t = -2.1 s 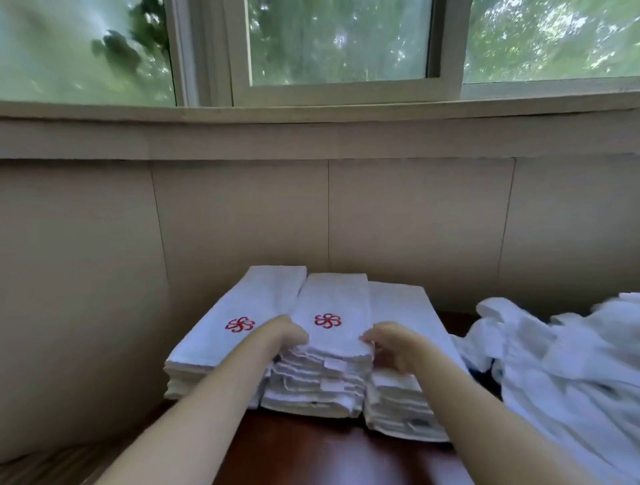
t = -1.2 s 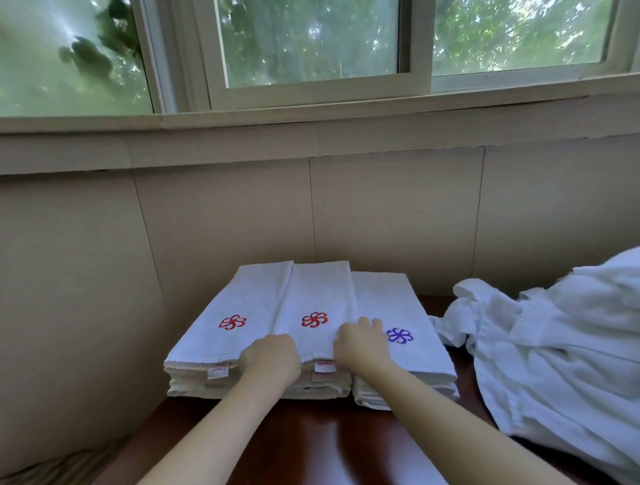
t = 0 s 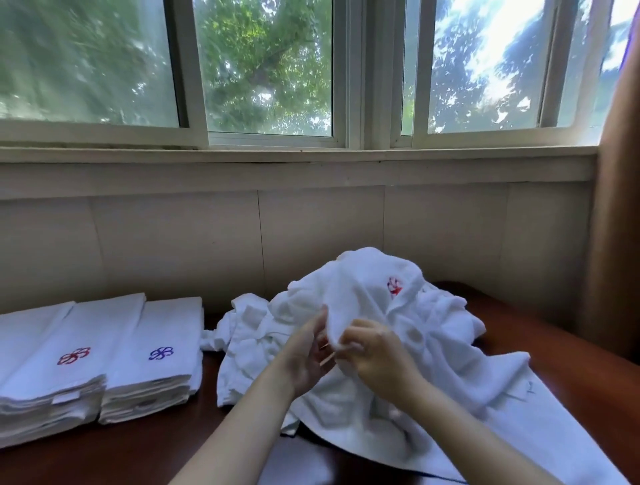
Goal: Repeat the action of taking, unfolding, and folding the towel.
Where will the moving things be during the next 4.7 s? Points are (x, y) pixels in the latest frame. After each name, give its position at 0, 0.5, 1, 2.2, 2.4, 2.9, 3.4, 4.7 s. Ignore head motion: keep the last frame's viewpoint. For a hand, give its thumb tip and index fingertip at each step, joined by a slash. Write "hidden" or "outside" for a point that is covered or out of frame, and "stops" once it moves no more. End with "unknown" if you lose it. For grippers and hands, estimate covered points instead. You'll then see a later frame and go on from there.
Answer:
white towel with red flower logo: (365, 305) (258, 427) outside outside outside outside outside outside
white towel with red flower logo: hidden (319, 332) (205, 437) (214, 448) (223, 467) (357, 255) (355, 309) (355, 309)
left hand: (330, 306)/(345, 326) (170, 417)/(183, 409) outside outside/(115, 472) (28, 457)/(30, 466) (119, 465)/(118, 451) (155, 450)/(166, 453) outside
right hand: (342, 353)/(349, 358) (309, 424)/(320, 379) outside/(189, 433) (217, 447)/(298, 373) (230, 464)/(255, 418) (357, 280)/(369, 270) (285, 386)/(277, 346) outside/(196, 453)

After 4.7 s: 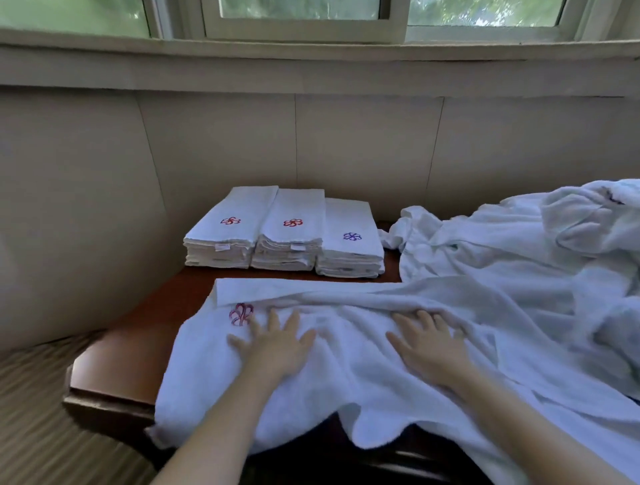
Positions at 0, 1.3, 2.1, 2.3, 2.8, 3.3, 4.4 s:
white towel with red flower logo: (355, 355) (308, 343) (316, 366) (324, 367) (331, 361) (342, 358) (331, 358)
left hand: (312, 329)/(296, 311) (191, 247)/(211, 238) (184, 326)/(174, 311) (253, 306)/(247, 296) (411, 330)/(410, 306) (424, 354)/(437, 352) (313, 326)/(317, 310)
right hand: (389, 332)/(394, 313) (407, 264)/(404, 258) (374, 328)/(361, 299) (412, 338)/(413, 288) (476, 356)/(482, 356) (585, 296)/(586, 304) (496, 326)/(501, 326)

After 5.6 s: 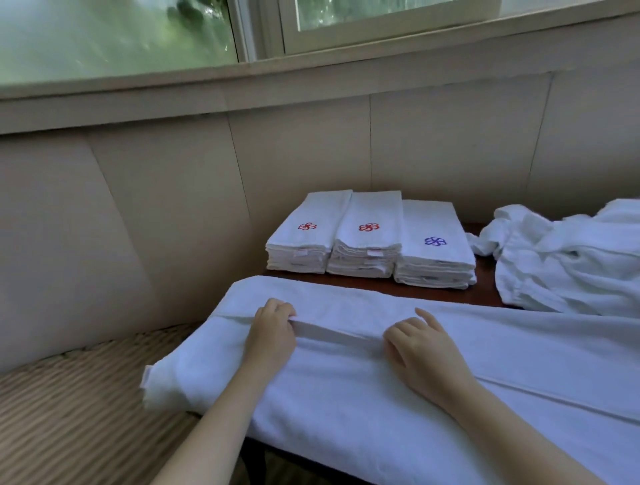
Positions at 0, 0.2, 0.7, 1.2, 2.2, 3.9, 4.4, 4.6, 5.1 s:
white towel with red flower logo: (420, 380) (421, 377) (420, 375) (428, 373) (424, 377) (424, 362) (434, 365) (444, 367) (490, 389)
left hand: (281, 318)/(293, 315) (282, 323)/(288, 331) (378, 301)/(376, 281) (247, 303)/(227, 299) (144, 359)/(156, 342) (437, 343)/(435, 315) (415, 301)/(399, 275) (279, 295)/(247, 294) (410, 311)/(419, 274)
right hand: (393, 356)/(393, 355) (381, 340)/(386, 347) (393, 340)/(402, 303) (415, 327)/(425, 304) (354, 397)/(337, 368) outside (437, 349)/(447, 319) (411, 347)/(424, 320) (546, 292)/(483, 304)

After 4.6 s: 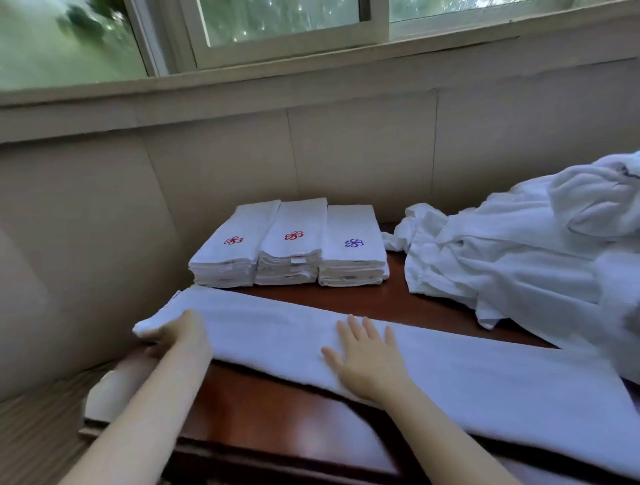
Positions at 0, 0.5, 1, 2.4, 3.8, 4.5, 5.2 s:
white towel with red flower logo: (360, 358) (384, 371) (430, 367) (467, 383) (393, 385) (377, 380) (338, 220)
left hand: (199, 314)/(166, 317) (311, 312)/(321, 277) (369, 319)/(375, 305) (375, 349)/(359, 346) (347, 322)/(326, 307) (349, 342)/(341, 295) (322, 223)/(317, 233)
right hand: (327, 344)/(341, 317) (425, 279)/(382, 296) (532, 345)/(515, 307) (639, 397)/(617, 378) (425, 360)/(432, 342) (398, 349)/(386, 308) (352, 220)/(353, 225)

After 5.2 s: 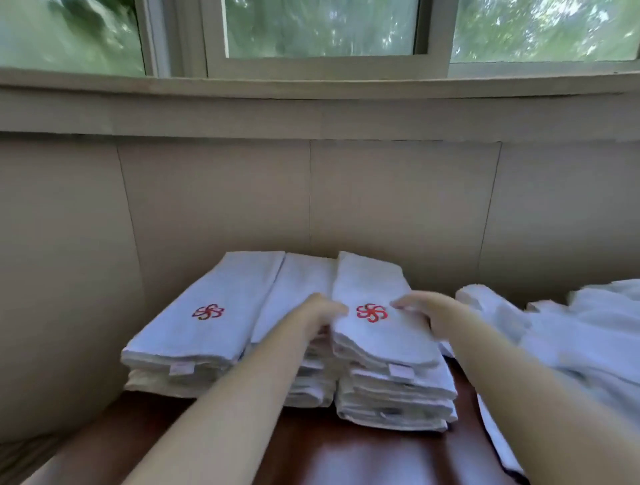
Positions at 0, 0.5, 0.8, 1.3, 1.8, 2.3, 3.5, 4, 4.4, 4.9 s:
white towel with red flower logo: (375, 303) (389, 307) (400, 310) (389, 311) (390, 310) (382, 316) (472, 401) stops
left hand: (349, 304)/(337, 315) (358, 320)/(353, 318) (365, 317)/(357, 304) (356, 332)/(361, 311) (354, 343)/(364, 314) (356, 344)/(364, 314) outside outside (528, 241)/(603, 263) (288, 312)/(306, 362)
right hand: (392, 303)/(392, 309) (394, 275)/(392, 285) (411, 293)/(402, 272) (342, 295)/(338, 290) (348, 290)/(346, 282) (345, 281)/(346, 272) outside outside outside outside

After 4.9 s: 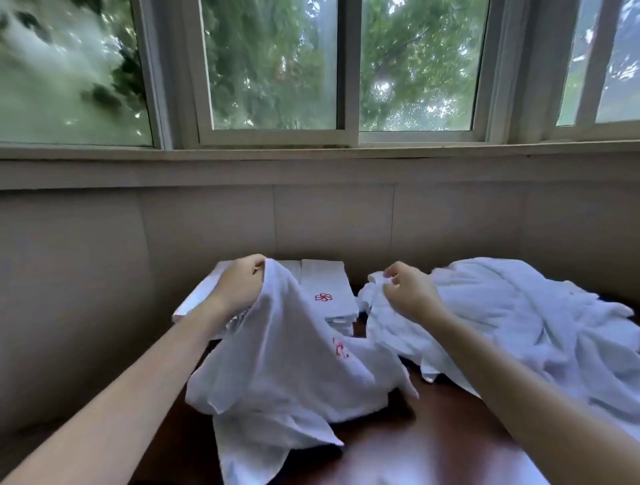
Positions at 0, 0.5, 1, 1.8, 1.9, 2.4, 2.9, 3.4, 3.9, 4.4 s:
white towel with red flower logo: (285, 365) (288, 408) (313, 395) (302, 377) (319, 412) (321, 434) (328, 433) (327, 435) (310, 300) (312, 415)
left hand: (262, 266)/(267, 279) (339, 333)/(346, 316) (279, 310)/(302, 301) (153, 289)/(161, 286) (151, 344)/(165, 328) (216, 404)/(212, 404) (214, 440)/(199, 388) (228, 380)/(243, 347) (213, 257)/(222, 238) (180, 452)/(224, 414)
right hand: (392, 284)/(386, 277) (315, 356)/(322, 339) (363, 334)/(364, 322) (449, 416)/(428, 400) (438, 451)/(417, 433) (372, 400)/(379, 412) (363, 398)/(383, 381) (383, 372)/(382, 357) (413, 256)/(415, 251) (376, 431)/(372, 420)

